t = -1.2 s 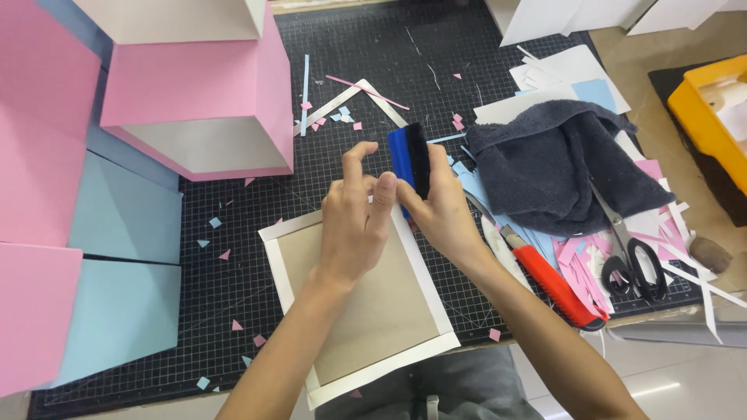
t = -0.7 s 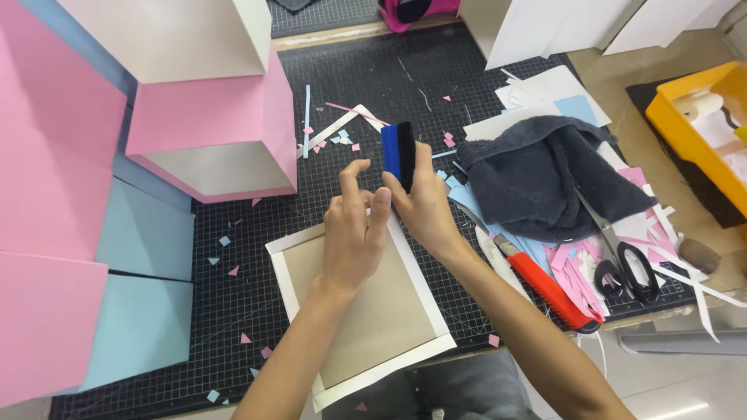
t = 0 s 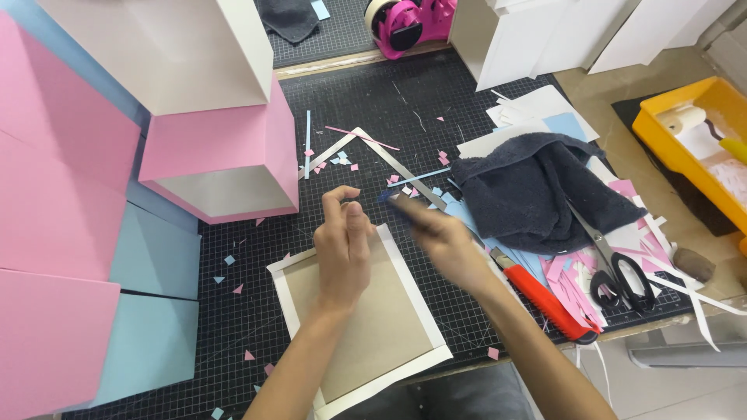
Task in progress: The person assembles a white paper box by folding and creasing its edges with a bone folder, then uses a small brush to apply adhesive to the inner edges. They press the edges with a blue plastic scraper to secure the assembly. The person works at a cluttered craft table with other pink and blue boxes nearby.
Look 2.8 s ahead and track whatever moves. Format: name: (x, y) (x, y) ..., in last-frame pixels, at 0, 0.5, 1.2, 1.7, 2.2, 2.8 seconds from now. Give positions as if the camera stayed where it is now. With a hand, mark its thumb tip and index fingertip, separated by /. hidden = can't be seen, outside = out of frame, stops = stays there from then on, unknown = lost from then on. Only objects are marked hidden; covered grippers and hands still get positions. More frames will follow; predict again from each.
blue plastic scraper with black felt edge: (399, 207) (400, 227) (380, 221) (383, 218) (386, 216) (390, 207)
right hand: (408, 232)/(388, 201) (413, 248)/(388, 214) (419, 221)/(377, 214) (388, 213)/(375, 199) (394, 218)/(385, 192) (398, 204)/(387, 180)

